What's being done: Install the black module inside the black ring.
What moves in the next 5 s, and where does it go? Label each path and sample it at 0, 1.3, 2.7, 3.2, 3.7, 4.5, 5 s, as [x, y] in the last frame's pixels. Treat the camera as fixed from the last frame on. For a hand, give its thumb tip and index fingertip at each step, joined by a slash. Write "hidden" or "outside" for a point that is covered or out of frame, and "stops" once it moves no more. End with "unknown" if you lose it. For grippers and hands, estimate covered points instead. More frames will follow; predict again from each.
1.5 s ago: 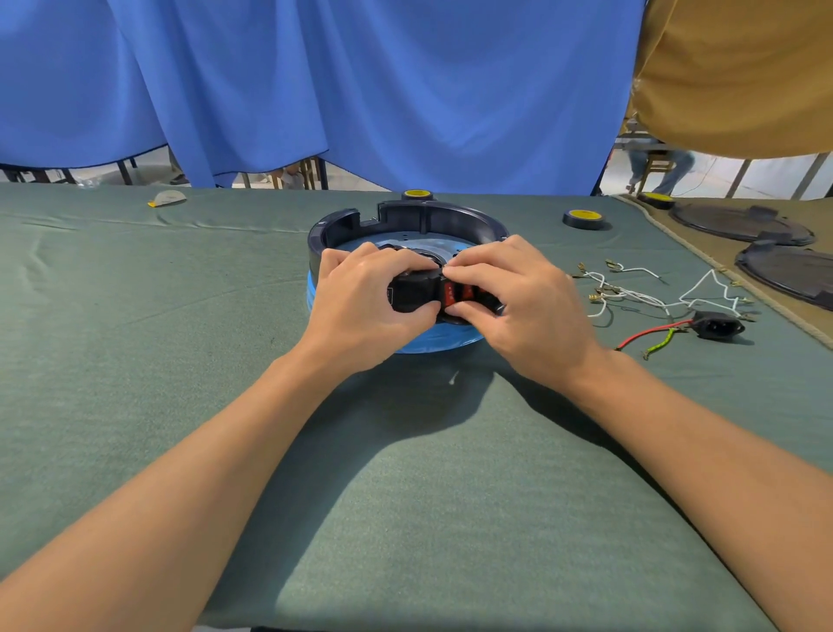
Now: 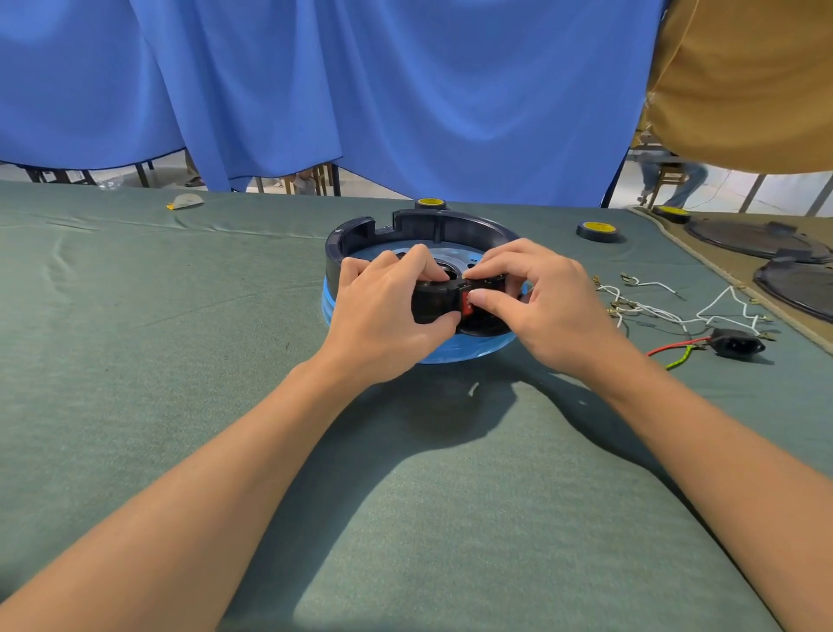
black ring housing with blue base: [423, 281] [427, 282] [447, 282] [443, 282] [425, 285] [413, 287] [410, 290]
black module with red switches: [471, 300] [463, 300] [342, 243] stops
black power socket module: [735, 344] [735, 344] hidden hidden [600, 283] [577, 279] [566, 269]
left hand: [464, 308]/[439, 282] [449, 285]/[428, 287] [528, 294]/[533, 262] [524, 289]/[523, 264] [475, 277]/[458, 286] [451, 270]/[441, 289] [526, 259]/[501, 276]
right hand: [471, 293]/[465, 279] [457, 275]/[464, 272] [703, 328]/[702, 313] [705, 297]/[704, 277] [588, 252]/[569, 276] [558, 259]/[563, 266] [549, 277]/[543, 251]

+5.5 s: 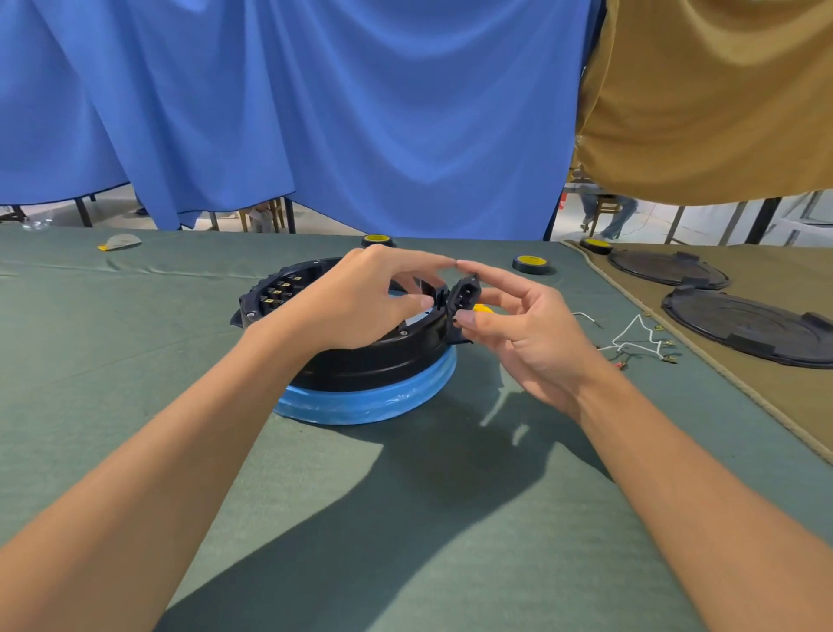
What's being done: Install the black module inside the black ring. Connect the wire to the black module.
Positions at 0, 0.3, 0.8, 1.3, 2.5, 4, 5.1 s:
black power socket module: [463, 296] [461, 253] [432, 281] [438, 293] [438, 294] [435, 304] hidden
white wire with brass terminals: [631, 336] [631, 336] [631, 336] [631, 336] [631, 336] [631, 336] [544, 330]
left hand: [430, 296]/[460, 258] [460, 273]/[476, 252] [422, 295]/[438, 286] [429, 303]/[443, 291] [431, 296]/[441, 298] [436, 300]/[436, 302] [484, 322]/[468, 279]
right hand: [457, 321]/[453, 269] [464, 269]/[465, 247] [478, 278]/[475, 271] [473, 290]/[465, 282] [470, 308]/[440, 273] [442, 292]/[440, 280] [547, 347]/[536, 334]

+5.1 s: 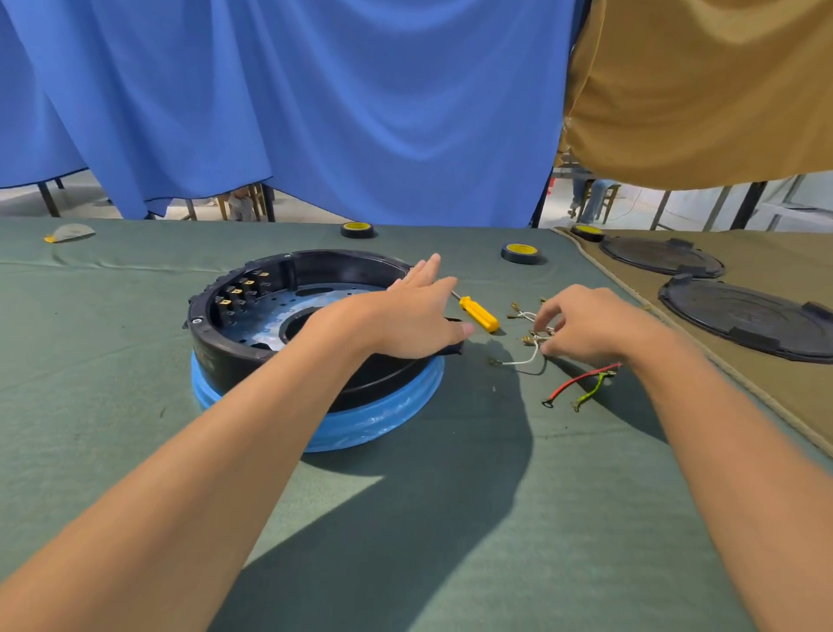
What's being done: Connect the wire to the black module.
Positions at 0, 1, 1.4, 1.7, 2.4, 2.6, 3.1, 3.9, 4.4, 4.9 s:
white wire with brass terminals: [536, 326] [429, 231] [382, 185] [338, 155] [286, 113] [267, 104] [269, 132] [243, 239] [245, 304] [258, 318]
left hand: [471, 321]/[453, 272] [424, 218]/[411, 241] [396, 182]/[405, 215] [338, 171]/[358, 177] [309, 122]/[331, 135] [270, 117]/[297, 127] [268, 141]/[291, 161] [242, 273]/[254, 264] [235, 280]/[244, 263] [227, 285]/[246, 264]
right hand: [540, 345]/[528, 331] [432, 303]/[404, 311] [440, 299]/[415, 313] [443, 295]/[402, 307] [327, 130]/[320, 141] [321, 134]/[320, 146] [305, 146]/[301, 166] [247, 241]/[247, 250] [272, 294]/[276, 308] [279, 293]/[278, 302]

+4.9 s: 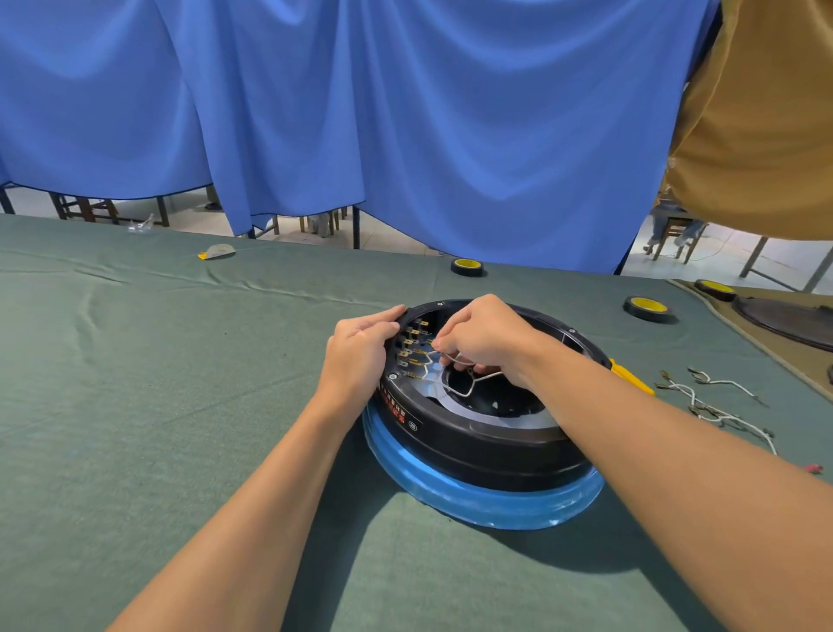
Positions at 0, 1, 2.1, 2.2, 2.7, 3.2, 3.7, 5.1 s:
white wire with brass terminals: [458, 382] [451, 377] [445, 377] [445, 377] [446, 375] [441, 374] [448, 376] [447, 381]
right hand: [438, 342]/[435, 350] [429, 338]/[432, 345] [422, 345]/[418, 346] [423, 344]/[420, 345] [434, 336]/[425, 339] [428, 338]/[418, 339] [430, 345]/[421, 345] [409, 359]/[409, 357]

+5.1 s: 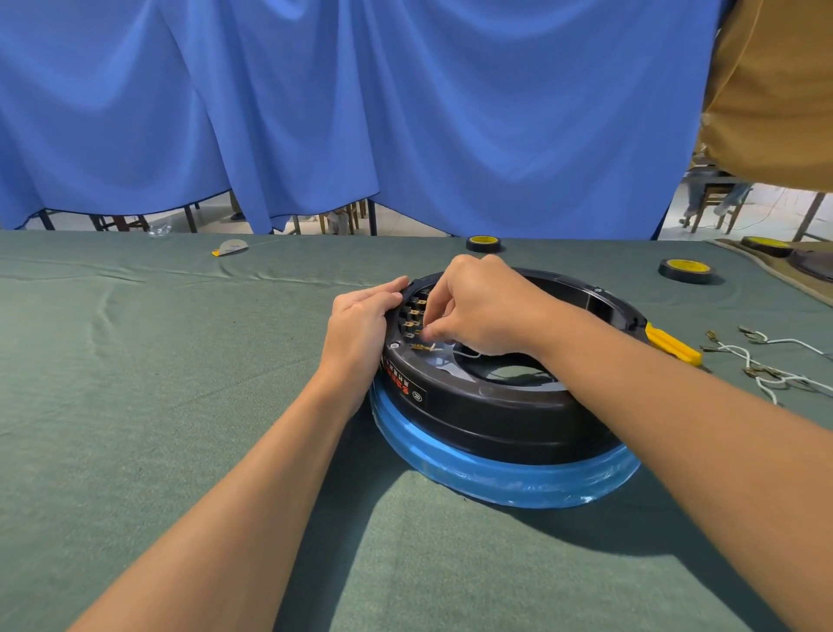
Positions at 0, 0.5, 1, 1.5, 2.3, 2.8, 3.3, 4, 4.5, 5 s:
left hand: [392, 299]/[407, 276] [392, 302]/[407, 279] [392, 300]/[407, 278] [390, 300]/[408, 277] [393, 300]/[406, 278] [393, 301]/[407, 278] [395, 301]/[409, 279] [393, 305]/[400, 275] [350, 291]/[365, 378] [356, 287]/[364, 375]
right hand: [417, 331]/[417, 329] [426, 329]/[422, 330] [427, 332]/[423, 332] [422, 331]/[418, 330] [414, 326]/[411, 328] [420, 348]/[417, 347] [416, 344]/[417, 344] [418, 339]/[421, 339] [418, 346]/[412, 345] [421, 341]/[411, 341]

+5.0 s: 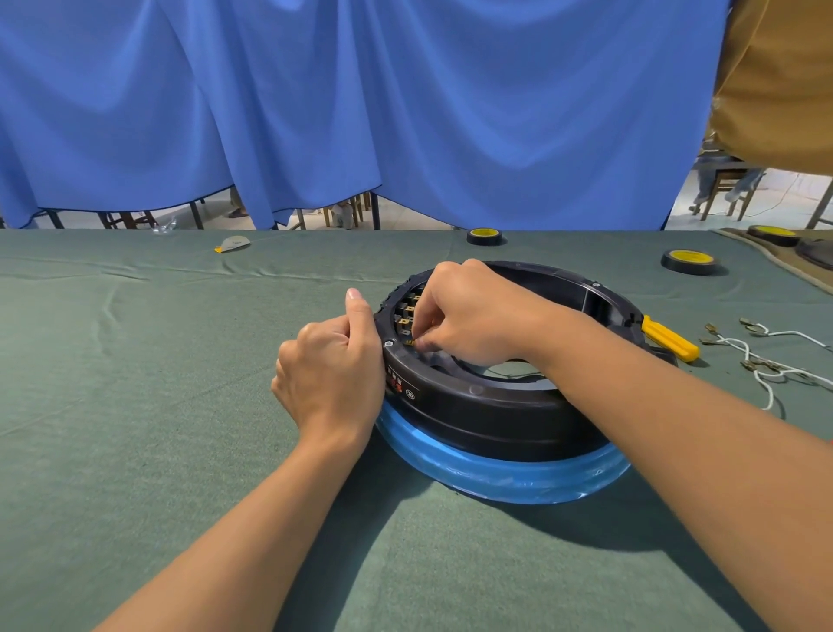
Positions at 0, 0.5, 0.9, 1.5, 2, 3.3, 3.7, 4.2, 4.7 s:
white wire with brass terminals: hidden [452, 347] [465, 337] [543, 330] stops
white wire with brass terminals: [765, 367] [765, 367] [765, 367] [765, 367] [765, 367] [737, 340] [745, 327] [696, 289] [677, 255]
left hand: [350, 285]/[359, 372] [349, 288]/[368, 359] [387, 300]/[398, 341] [463, 291]/[466, 254] [692, 358]/[665, 318] [661, 263]/[664, 282] [651, 247]/[680, 278] [615, 259]/[660, 262] [572, 231]/[609, 232]
right hand: [416, 337]/[407, 338] [412, 319]/[414, 328] [494, 325]/[479, 325] [667, 304]/[654, 312] [726, 347]/[702, 349] [691, 312]/[691, 264] [696, 303]/[713, 236] [692, 296]/[696, 260] [708, 284]/[699, 259]

